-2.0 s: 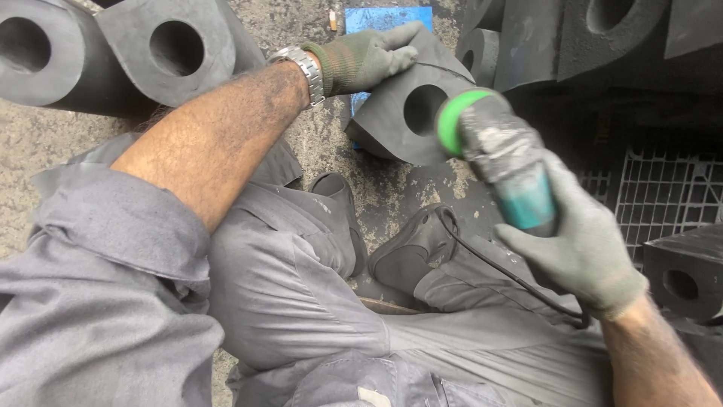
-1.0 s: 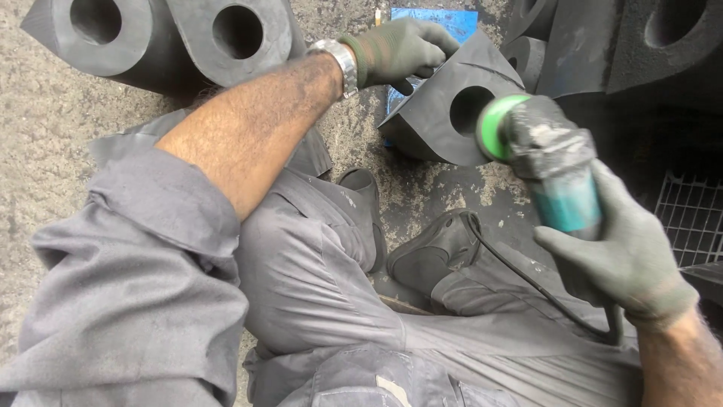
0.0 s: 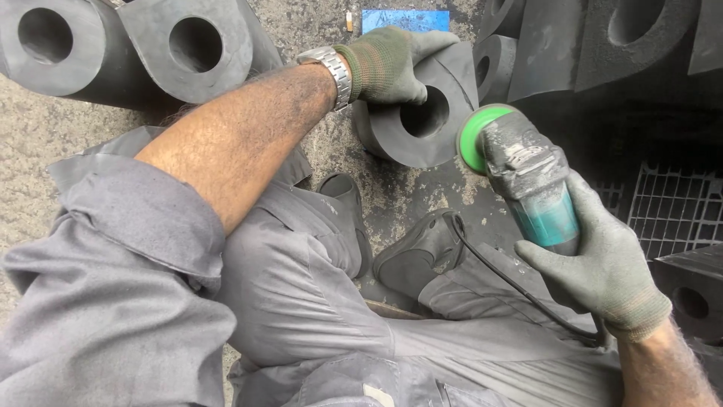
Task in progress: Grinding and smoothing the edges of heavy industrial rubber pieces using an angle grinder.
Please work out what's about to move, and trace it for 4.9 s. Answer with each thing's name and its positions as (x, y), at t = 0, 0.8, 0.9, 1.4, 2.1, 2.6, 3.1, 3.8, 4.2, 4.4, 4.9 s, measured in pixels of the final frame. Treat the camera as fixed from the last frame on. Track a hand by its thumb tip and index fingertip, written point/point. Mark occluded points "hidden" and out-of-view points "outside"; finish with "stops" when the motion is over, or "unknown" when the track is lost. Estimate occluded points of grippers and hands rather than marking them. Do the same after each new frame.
teal angle grinder with green disc: (533, 183) (495, 195) (536, 185) (617, 170) (616, 145) (611, 147) (565, 164) (561, 163) (559, 168) (542, 171) (548, 170)
D-shaped gray rubber block with hole: (423, 111) (432, 108) (430, 107) (424, 104) (451, 89) stops
left hand: (422, 96)/(458, 35) (426, 96)/(459, 31) (425, 92)/(454, 32) (429, 89)/(474, 76) (618, 248)/(567, 232) (587, 252)/(578, 248) (543, 247)/(545, 237) (541, 253)/(543, 236) (545, 257)/(547, 236) (542, 258)/(544, 237) (543, 258)/(542, 245)
right hand: (516, 249)/(559, 171) (493, 259)/(519, 173) (525, 255)/(560, 173) (574, 230)/(628, 159) (573, 202)/(602, 165) (576, 180)/(592, 156) (531, 192)/(565, 175) (525, 195)/(563, 177) (522, 202)/(560, 178) (518, 207)/(558, 173) (517, 208)/(555, 178)

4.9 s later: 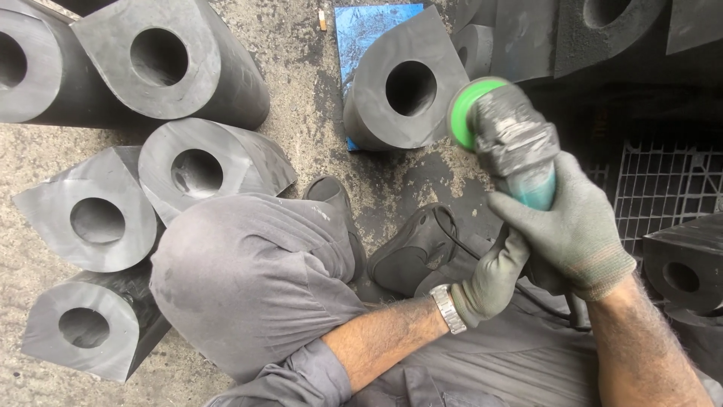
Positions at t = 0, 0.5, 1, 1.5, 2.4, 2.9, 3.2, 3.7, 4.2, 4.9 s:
teal angle grinder with green disc: (521, 161) (495, 178) (517, 170) (512, 172) (521, 149) (518, 141) (518, 142) (536, 178) (528, 166) (493, 114)
left hand: (522, 246)/(520, 233) (515, 250)/(513, 225) (524, 257)/(526, 237) (520, 256)/(522, 239) (523, 236)/(524, 223) (513, 222)/(526, 215) (514, 219)/(527, 209) (542, 247)/(539, 249) (527, 233)/(537, 226) (493, 196)/(513, 193)
right hand: (491, 204)/(527, 170) (483, 214)/(516, 170) (490, 216)/(518, 177) (487, 216)/(516, 175) (498, 190)/(528, 157) (493, 179)/(527, 153) (496, 176)/(526, 152) (522, 213)/(533, 189) (511, 200)/(524, 175) (483, 160)/(499, 131)

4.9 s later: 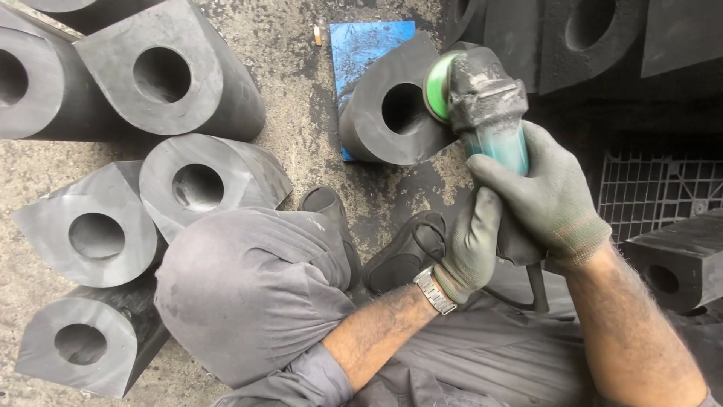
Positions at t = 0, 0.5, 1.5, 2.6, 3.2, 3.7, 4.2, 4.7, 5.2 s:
teal angle grinder with green disc: (491, 124) (493, 132) (521, 187) (549, 191) (509, 192) (481, 201) (508, 186) (517, 175) (500, 181)
D-shaped gray rubber block with hole: (403, 109) (403, 109) (403, 109) (403, 109) (409, 124) stops
left hand: (491, 203)/(510, 200) (493, 207)/(513, 202) (522, 247)/(530, 239) (480, 133)/(438, 125) (413, 79)/(427, 36) stops
right hand: (484, 167)/(498, 140) (481, 179)/(498, 146) (510, 215)/(521, 193) (521, 217)/(542, 195) (482, 224)/(520, 188) (470, 234)/(503, 196) (481, 224)/(514, 193) (484, 209)/(521, 183) (482, 210)/(518, 182)

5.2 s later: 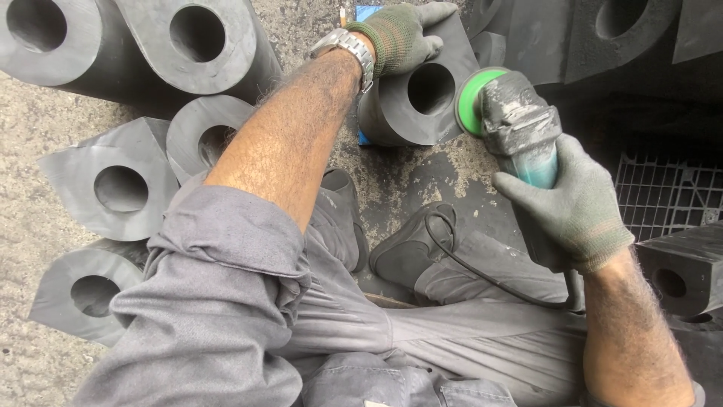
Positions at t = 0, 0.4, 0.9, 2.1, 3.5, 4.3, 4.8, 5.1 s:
teal angle grinder with green disc: (523, 146) (523, 148) (542, 142) (536, 152) (537, 157) (521, 141) (504, 145) (471, 137)
left hand: (439, 43)/(453, 4) (435, 42)/(452, 1) (438, 42)/(453, 1) (438, 42)/outside (428, 32)/(449, 9) (428, 33)/(446, 15) (424, 30)/(444, 19) (416, 35)/(441, 22)
right hand: (503, 175)/(541, 148) (500, 184)/(535, 151) (512, 180)/(545, 151) (509, 194)/(540, 156) (507, 197)/(538, 154) (499, 187)/(531, 143) (483, 189)/(515, 145) (459, 181)/(491, 132)

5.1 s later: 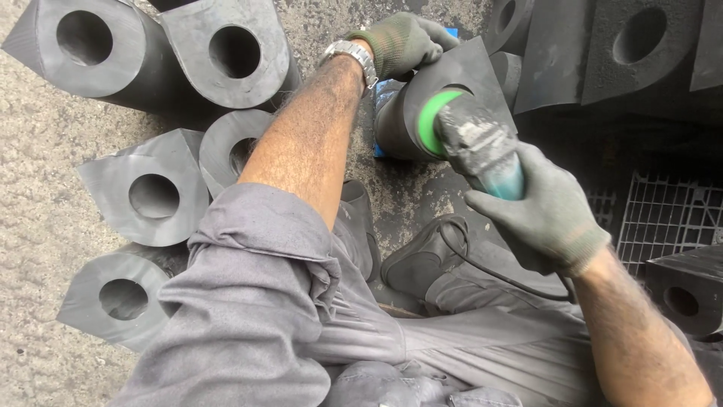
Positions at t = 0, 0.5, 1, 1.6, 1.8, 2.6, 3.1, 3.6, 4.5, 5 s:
teal angle grinder with green disc: (486, 156) (606, 162) (572, 182) (561, 187) (521, 185) (525, 183) (518, 183) (524, 182) (588, 174) (554, 153)
D-shaped gray rubber block with hole: (447, 99) (448, 105) (450, 103) (453, 100) (451, 98) (448, 100) (450, 100) (451, 100) (448, 85) (446, 92)
left hand: (432, 56)/(456, 45) (449, 84)/(460, 46) (448, 84)/(496, 38) (453, 77)/(496, 33) (454, 79)/(496, 36) (448, 79)/(492, 37) (455, 82)/(493, 37) (456, 85)/(494, 35) (445, 67)/(473, 19) (443, 72)/(456, 24)
right hand: (473, 199)/(505, 152) (565, 197)/(597, 168) (547, 217)/(580, 180) (532, 223)/(562, 185) (509, 226)/(534, 181) (509, 224)/(536, 179) (507, 223)/(534, 180) (516, 221)/(540, 178) (561, 213)/(595, 178) (526, 192)/(556, 162)

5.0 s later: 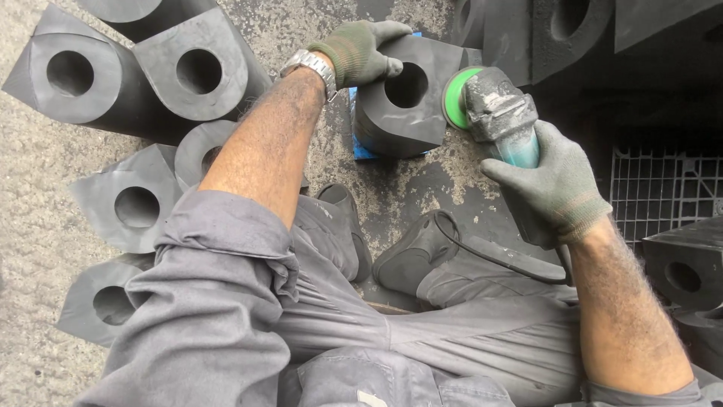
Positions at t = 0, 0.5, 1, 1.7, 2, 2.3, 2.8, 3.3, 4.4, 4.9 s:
teal angle grinder with green disc: (505, 129) (483, 139) (478, 141) (474, 148) (493, 149) (483, 150) (499, 145) (531, 139) hidden hidden
right hand: (483, 169)/(511, 138) (470, 176)/(500, 140) (467, 180)/(498, 141) (466, 188)/(488, 149) (480, 187)/(504, 148) (475, 188)/(501, 146) (480, 188)/(508, 146) (502, 179)/(531, 144) unknown

